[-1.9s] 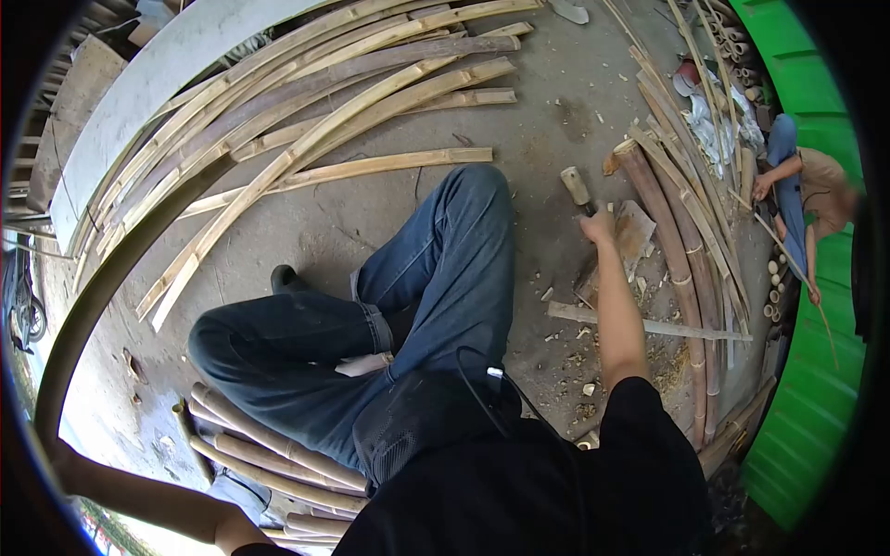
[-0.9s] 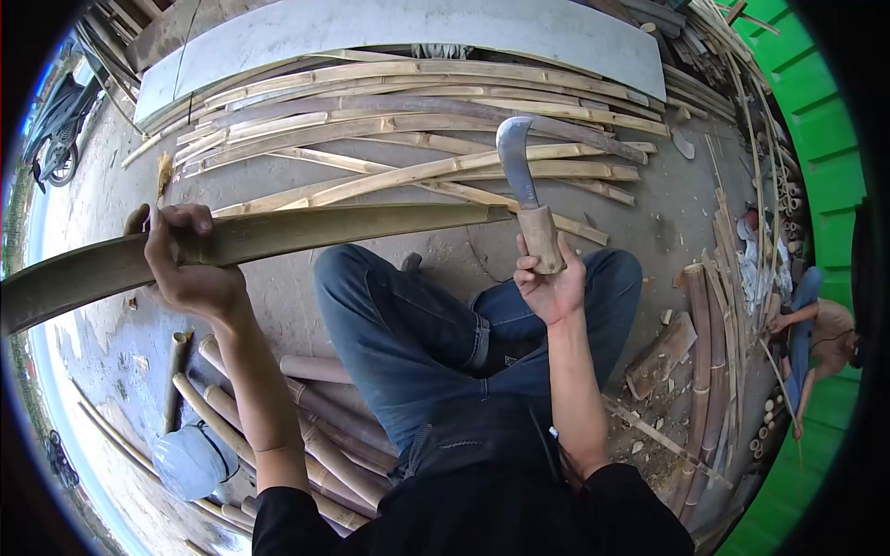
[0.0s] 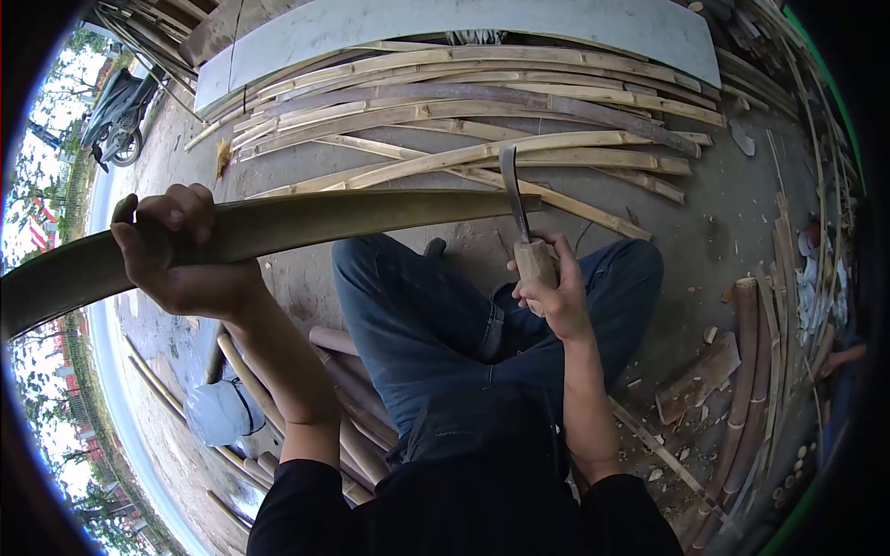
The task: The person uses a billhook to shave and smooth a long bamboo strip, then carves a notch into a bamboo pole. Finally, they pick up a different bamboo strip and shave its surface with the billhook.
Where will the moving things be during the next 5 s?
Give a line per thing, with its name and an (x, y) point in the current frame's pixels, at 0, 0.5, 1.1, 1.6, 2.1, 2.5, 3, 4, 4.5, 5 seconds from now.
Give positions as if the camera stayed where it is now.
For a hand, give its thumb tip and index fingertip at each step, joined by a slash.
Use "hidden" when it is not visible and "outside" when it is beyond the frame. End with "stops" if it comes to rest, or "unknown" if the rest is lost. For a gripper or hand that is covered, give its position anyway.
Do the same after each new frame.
billhook with wooden handle: (524, 229) (478, 240) (469, 242) (481, 252) (469, 232) (453, 224) (458, 222) (502, 228) (504, 218) (498, 232)
long green bamboo strip: (257, 227) (274, 252) (298, 244) (283, 237) (277, 242) (283, 249) (293, 255) (301, 251) (294, 251) (261, 261)
left hand: (113, 244)/(135, 194) (116, 292)/(152, 257) (107, 285)/(143, 248) (116, 275)/(149, 246) (107, 280)/(142, 246) (98, 298)/(144, 260) (103, 291)/(145, 258) (119, 299)/(153, 281) (141, 275)/(169, 282) (108, 283)/(130, 300)
right hand: (527, 285)/(526, 239) (492, 279)/(500, 239) (475, 285)/(480, 247) (486, 286)/(490, 262) (466, 279)/(482, 229) (469, 269)/(482, 233) (463, 271)/(477, 235) (501, 257)/(511, 234) (509, 246)/(519, 231) (498, 252)/(508, 242)

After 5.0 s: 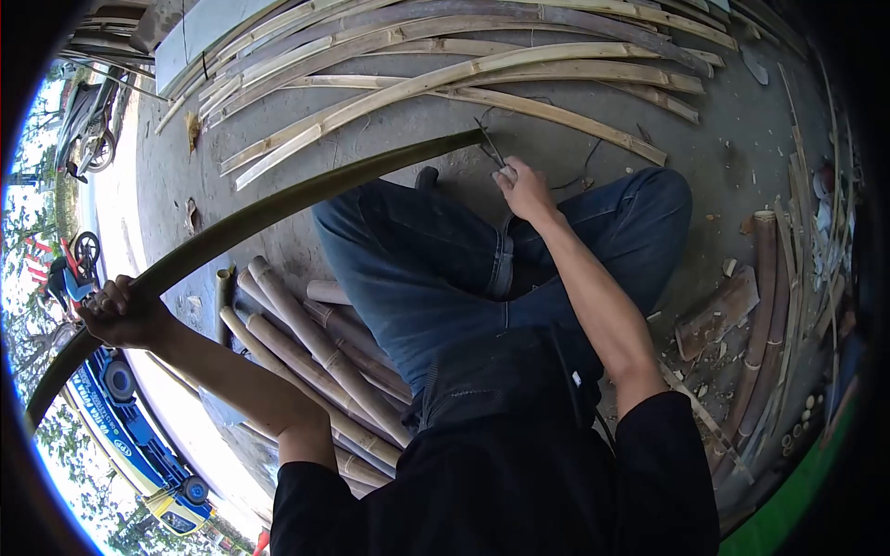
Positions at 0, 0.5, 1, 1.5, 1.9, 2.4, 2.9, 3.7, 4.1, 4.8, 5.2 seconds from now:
billhook with wooden handle: (496, 154) (489, 143) (442, 144) (411, 161) (451, 146) (440, 147) (453, 147) (471, 143) (480, 140) (454, 130) (441, 125)
long green bamboo strip: (229, 232) (221, 215) (210, 212) (219, 203) (214, 196) (224, 200) (227, 194) (215, 171) (217, 160) (215, 159) (211, 150)
left hand: (80, 310)/(104, 319) (83, 274)/(103, 279) (80, 266)/(98, 270) (68, 270)/(87, 263) (66, 250)/(80, 251) (73, 265)/(90, 258) (89, 245)/(100, 245) (78, 221)/(83, 210) (73, 214)/(85, 197) (65, 214)/(89, 200) (65, 188)/(99, 186)
right hand: (499, 178)/(509, 165) (480, 159)/(490, 148) (444, 169)/(453, 153) (424, 191)/(428, 170) (453, 173)/(463, 157) (453, 175)/(461, 157) (462, 174)/(470, 154) (461, 168)/(473, 155) (465, 163)/(479, 151) (448, 158)/(462, 139) (434, 154)/(447, 133)

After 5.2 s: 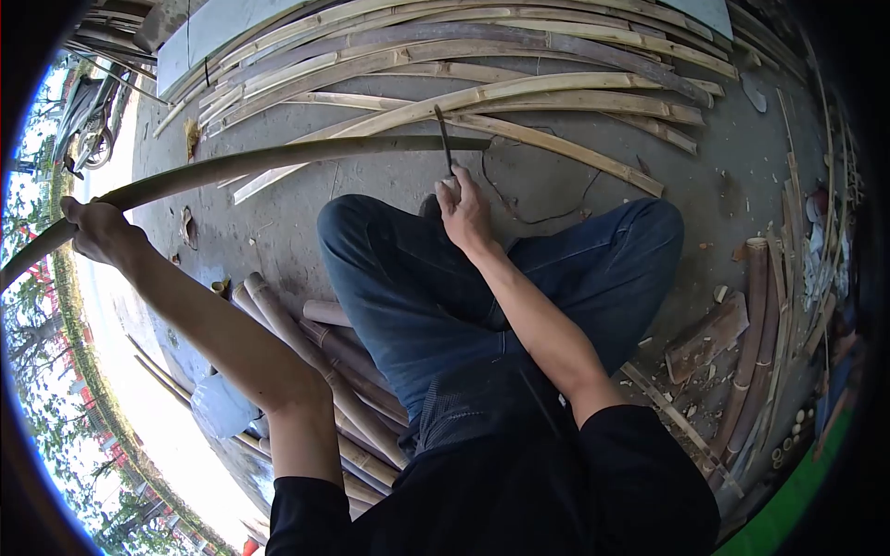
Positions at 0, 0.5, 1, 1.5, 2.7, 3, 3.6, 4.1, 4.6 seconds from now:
billhook with wooden handle: (448, 156) (424, 155) (474, 156) (495, 172) (402, 172) (475, 166) (470, 146) (494, 159) (470, 107)
long green bamboo strip: (216, 171) (220, 165) (203, 188) (216, 202) (199, 197) (190, 164) (206, 72) (252, 5) (321, 50)
left hand: (64, 203)/(98, 201) (57, 198)/(88, 197) (63, 231)/(85, 220) (83, 249)/(99, 246) (40, 259)/(68, 246) unknown
right hand: (440, 185)/(453, 164) (426, 184)/(438, 166) (466, 182)/(478, 167) (486, 188)/(497, 179) (402, 212)/(412, 183) (453, 193)/(469, 171) (456, 166)/(470, 154) (481, 174)/(494, 165) (452, 126)/(470, 115)

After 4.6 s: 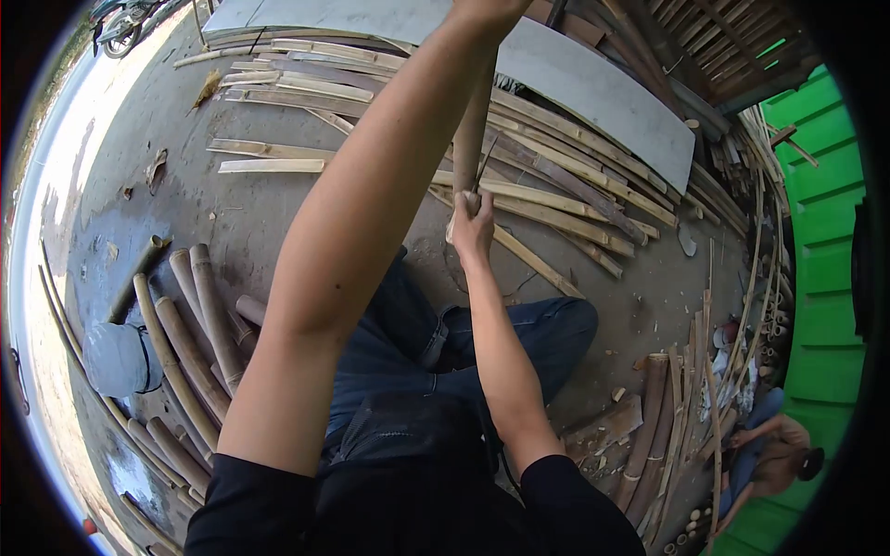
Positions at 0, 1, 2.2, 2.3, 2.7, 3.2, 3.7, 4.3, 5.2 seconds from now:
billhook with wooden handle: (476, 185) hidden (445, 171) (456, 209) (446, 172) (448, 167) (449, 165) (460, 209) (435, 217)
long green bamboo strip: (476, 104) hidden (397, 3) (375, 2) (364, 26) (371, 45) (407, 32) (421, 27) (266, 120)

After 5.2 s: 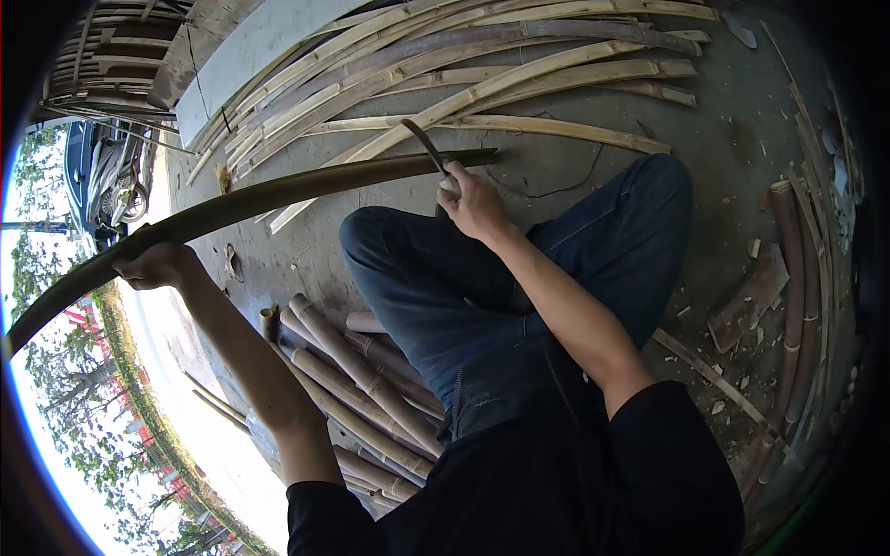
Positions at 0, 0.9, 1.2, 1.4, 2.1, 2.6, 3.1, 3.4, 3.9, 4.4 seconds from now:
billhook with wooden handle: (438, 161) (483, 180) (461, 180) (474, 172) (489, 185) (478, 177) (465, 173) (402, 178) (482, 175) (486, 173)
long green bamboo strip: (229, 208) (255, 205) (257, 202) (260, 203) (257, 211) (251, 199) (242, 217) (233, 213) (219, 198) (238, 202)
left hand: (114, 267)/(125, 240) (110, 258)/(124, 254) (108, 254)/(120, 247) (110, 245)/(120, 242) (114, 260)/(116, 250) (124, 221)/(130, 225) (131, 238)/(137, 251) (123, 232)/(132, 243) (105, 218)/(115, 233) (128, 219)/(135, 236)
right hand: (441, 192)/(448, 169) (478, 207)/(487, 187) (471, 204)/(478, 186) (474, 197)/(484, 182) (483, 212)/(490, 193) (466, 205)/(474, 186) (459, 205)/(467, 185) (411, 213)/(416, 184) (472, 195)/(477, 178) (483, 194)/(488, 176)

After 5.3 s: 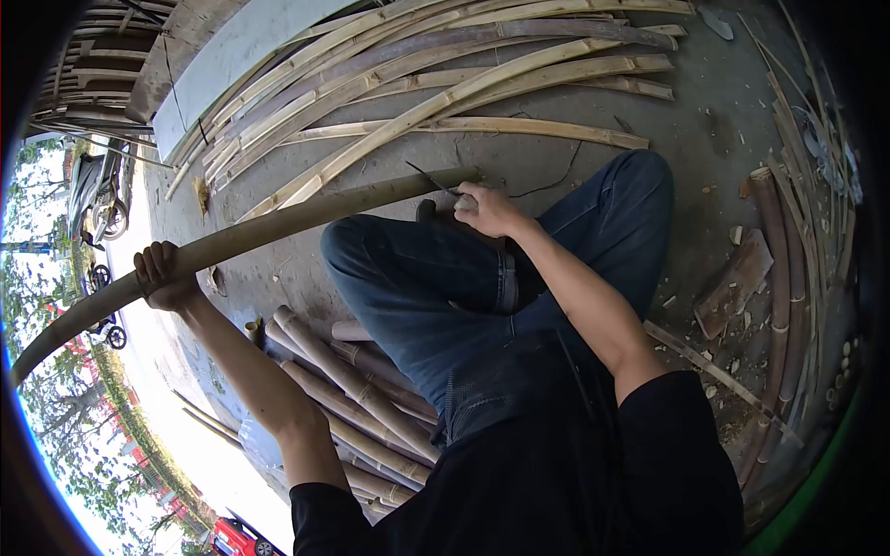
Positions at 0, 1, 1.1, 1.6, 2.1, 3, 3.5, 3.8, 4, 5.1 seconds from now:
billhook with wooden handle: (448, 192) (451, 188) (472, 179) (481, 178) (438, 176) (509, 130) outside hidden hidden hidden
long green bamboo strip: (229, 243) (229, 254) (229, 251) (228, 245) (211, 228) (180, 202) (322, 27) outside outside hidden
left hand: (139, 264)/(146, 280) (140, 292)/(152, 289) (142, 287)/(152, 284) (142, 281)/(150, 277) (107, 265)/(123, 255) (53, 334)/(61, 289) (203, 208)/(216, 177) (244, 112)/(260, 115) unknown
right hand: (461, 213)/(465, 189) (459, 217)/(479, 205) (470, 209)/(489, 198) (478, 211)/(492, 197) (445, 206)/(457, 186) (492, 129)/(473, 119) unknown

